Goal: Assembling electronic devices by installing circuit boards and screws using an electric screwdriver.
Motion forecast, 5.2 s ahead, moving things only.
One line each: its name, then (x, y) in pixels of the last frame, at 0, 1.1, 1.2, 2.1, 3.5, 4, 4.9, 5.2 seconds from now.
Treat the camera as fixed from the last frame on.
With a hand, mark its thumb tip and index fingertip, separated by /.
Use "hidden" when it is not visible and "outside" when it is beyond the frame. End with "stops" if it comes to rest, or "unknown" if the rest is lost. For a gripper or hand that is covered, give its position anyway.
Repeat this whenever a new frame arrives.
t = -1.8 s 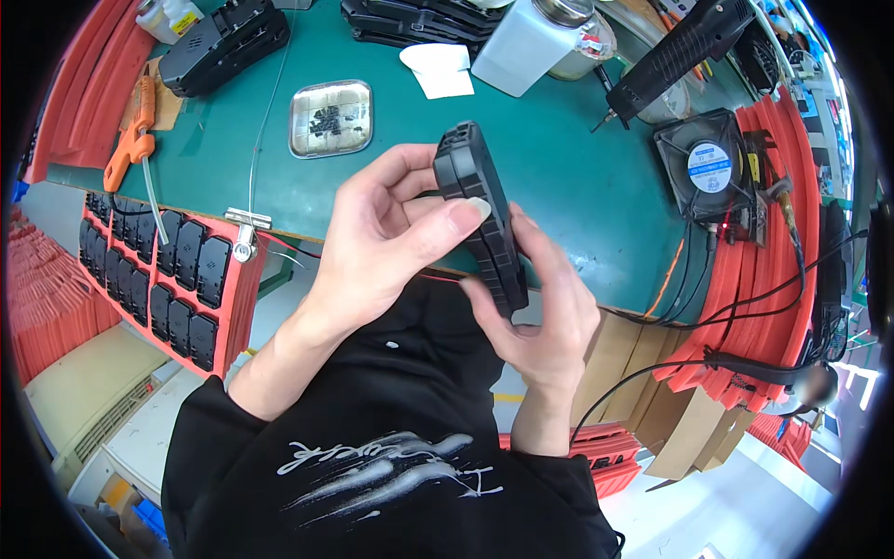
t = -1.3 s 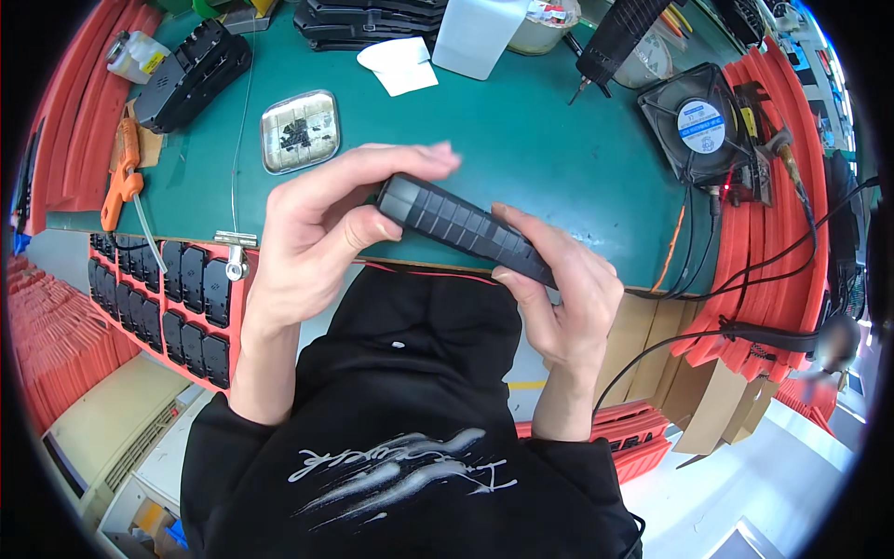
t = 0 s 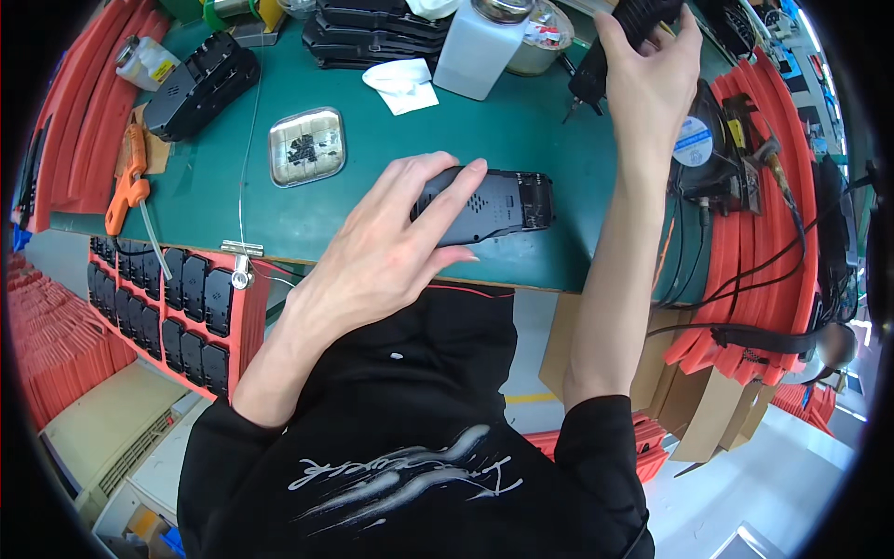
black handheld electronic device: (482, 204) (449, 214) (445, 211) (443, 198) (464, 198) (468, 199) (463, 200) (451, 210)
black electric screwdriver: (629, 31) (378, 9) (362, 9) (395, 195) (456, 132) (510, 98) (420, 45) outside
tiny black screw: hidden hidden hidden (411, 199) (417, 165) (417, 165) hidden hidden
left hand: (461, 257)/(487, 170) (465, 241)/(462, 184) (464, 241)/(462, 184) (430, 214)/(428, 196) (465, 233)/(451, 153) (465, 239)/(453, 159) (468, 241)/(458, 157) (459, 244)/(446, 175)
right hand: outside/(686, 3) outside outside (787, 400)/(763, 141) (741, 157)/outside (612, 55)/outside outside outside

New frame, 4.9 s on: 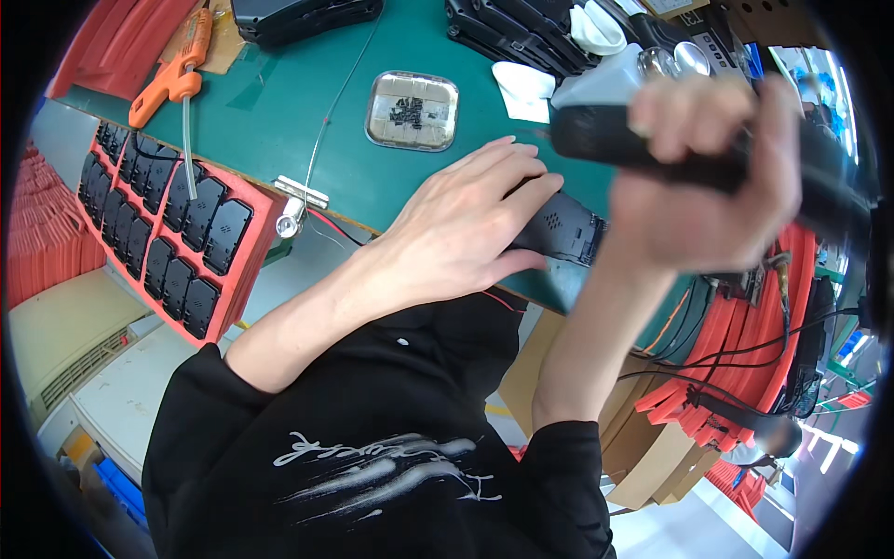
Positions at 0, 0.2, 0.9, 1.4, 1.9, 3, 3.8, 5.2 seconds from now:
black handheld electronic device: (542, 218) (527, 223) (534, 214) (527, 209) (527, 210) (541, 216) (523, 232) (533, 211)
black electric screwdriver: (712, 151) (637, 49) (722, 276) (710, 278) (703, 276) (705, 308) (610, 52) (721, 263)
tiny black screw: hidden hidden (540, 197) (525, 209) (524, 210) hidden hidden hidden
left hand: (530, 256)/(554, 179) (521, 256)/(535, 190) (524, 220)/(528, 186) (511, 217)/(517, 203) (510, 224)/(522, 201) (514, 253)/(557, 182) (522, 257)/(540, 191) (510, 201)/(516, 176)
right hand: (761, 140)/(735, 74) outside (809, 350)/(817, 264) (783, 367)/(803, 261) (773, 363)/(792, 252) (691, 302)/(726, 222) outside (806, 341)/(815, 249)

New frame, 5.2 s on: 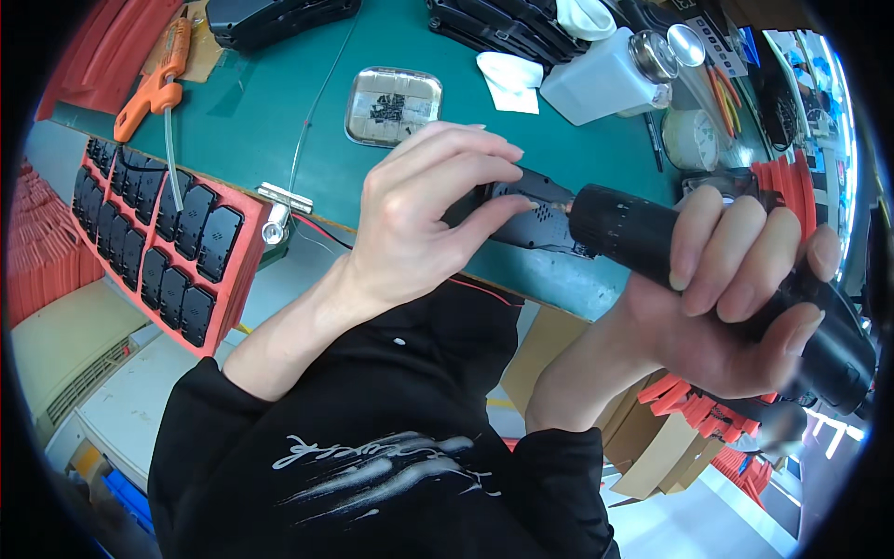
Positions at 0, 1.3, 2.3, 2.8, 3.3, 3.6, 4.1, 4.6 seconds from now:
black electric screwdriver: (726, 268) (750, 247) (623, 54) (733, 218) (724, 273) (715, 271) (750, 315) (744, 297)
tiny black screw: (531, 201) (618, 222) hidden hidden hidden hidden hidden hidden
tiny black screw: hidden hidden hidden (513, 149) (525, 205) (525, 205) (621, 254) (616, 256)
left hand: (504, 199)/(510, 174) (514, 248)/(533, 171) (519, 245)/(525, 180) (532, 234)/(532, 185) (500, 204)/(509, 190) (498, 206)/(509, 194) (505, 247)/(530, 165) (505, 244)/(532, 169)
right hand: (813, 352)/(827, 256) (758, 206)/(768, 187) outside (841, 291)/(848, 200) (796, 343)/(818, 250) (790, 335)/(810, 241) (784, 316)/(802, 266) (755, 272)/(767, 238)

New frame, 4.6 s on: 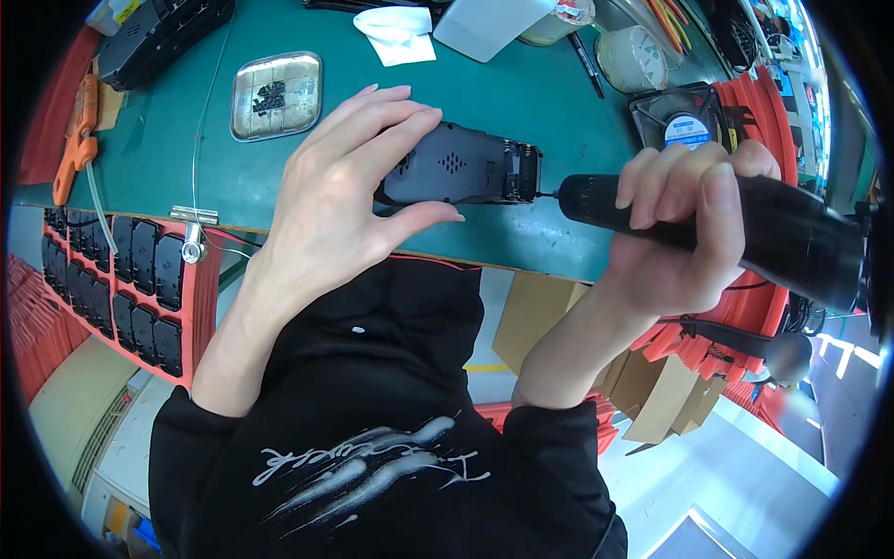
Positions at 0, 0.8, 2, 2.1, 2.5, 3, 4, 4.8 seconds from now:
black handheld electronic device: (453, 164) (436, 173) (427, 162) stops
black electric screwdriver: (719, 221) (748, 237) outside outside outside outside (549, 11) (741, 158)
tiny black screw: hidden hidden hidden hidden (220, 117) (220, 129) (245, 125) (507, 120)
left hand: (425, 207)/(432, 118) (460, 241)/(447, 59) (256, 151)/(235, 137) (262, 146)/(240, 126) (289, 133)/(273, 105) (287, 144)/(280, 119) (297, 145)/(284, 127) (404, 211)/(388, 99)
right hand: (728, 186)/(735, 141) (791, 249)/(803, 180) outside outside unknown

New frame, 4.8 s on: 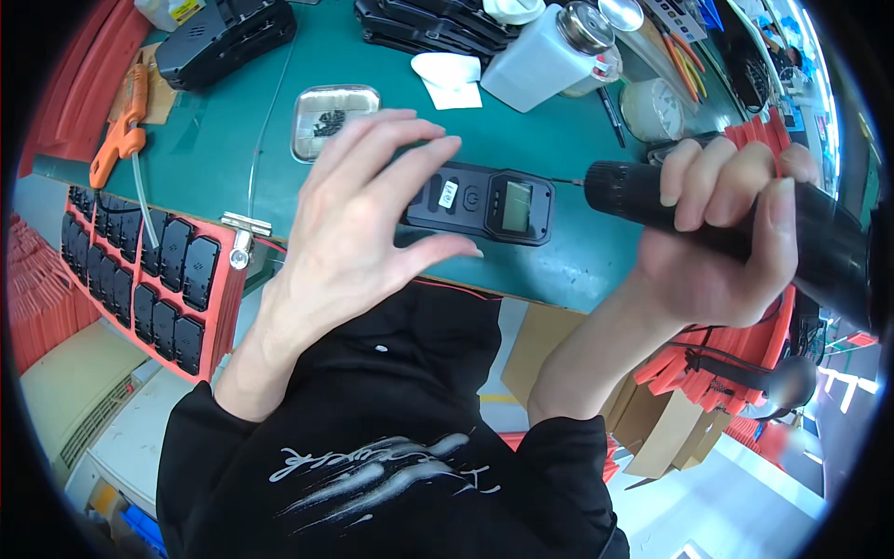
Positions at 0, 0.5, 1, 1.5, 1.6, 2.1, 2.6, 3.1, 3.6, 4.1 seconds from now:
black electric screwdriver: (733, 217) (722, 202) (709, 189) (699, 194) (698, 194) (724, 175) outside (521, 16) (570, 44) (589, 70)
tiny black screw: (553, 179) (561, 195) (552, 197) (546, 199) (546, 197) hidden hidden hidden hidden hidden
tiny black screw: hidden hidden hidden hidden hidden hidden hidden (294, 118) (328, 116) (339, 128)
left hand: (449, 244)/(446, 143) (516, 253)/(536, 176) (514, 249)/(536, 177) (514, 250)/(535, 183) (513, 248)/(534, 182) (530, 250)/(539, 173) (307, 177)/(282, 164) (329, 129)/(314, 106) (341, 134)/(340, 105) (355, 137)/(347, 124)
right hand: (787, 211)/(793, 138) (734, 173)/(735, 119) (687, 133)/(697, 101) (697, 161)/(714, 107) (697, 161)/(713, 106) (813, 174)/(804, 107) outside outside outside (701, 34)/outside

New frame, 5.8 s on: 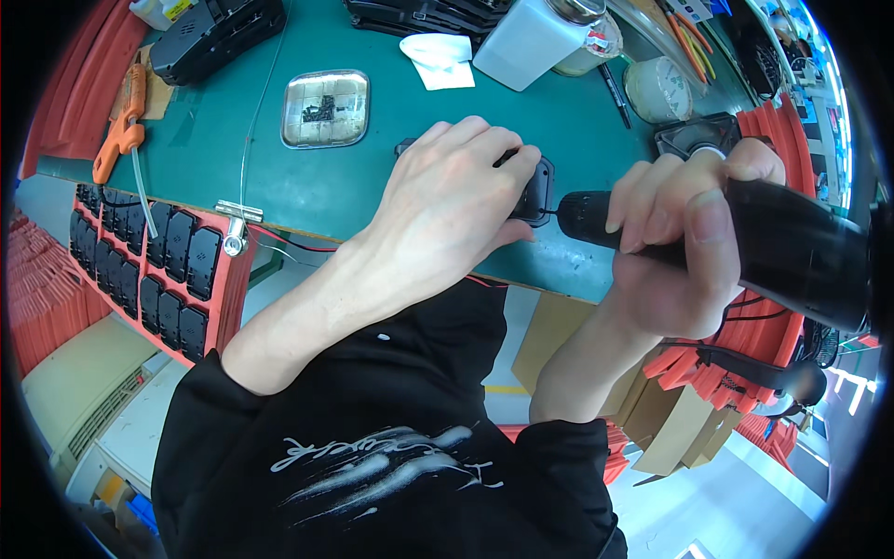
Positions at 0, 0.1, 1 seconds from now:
right hand: (717, 209)/(734, 142) (708, 206)/(731, 148) (698, 180)/(717, 125)

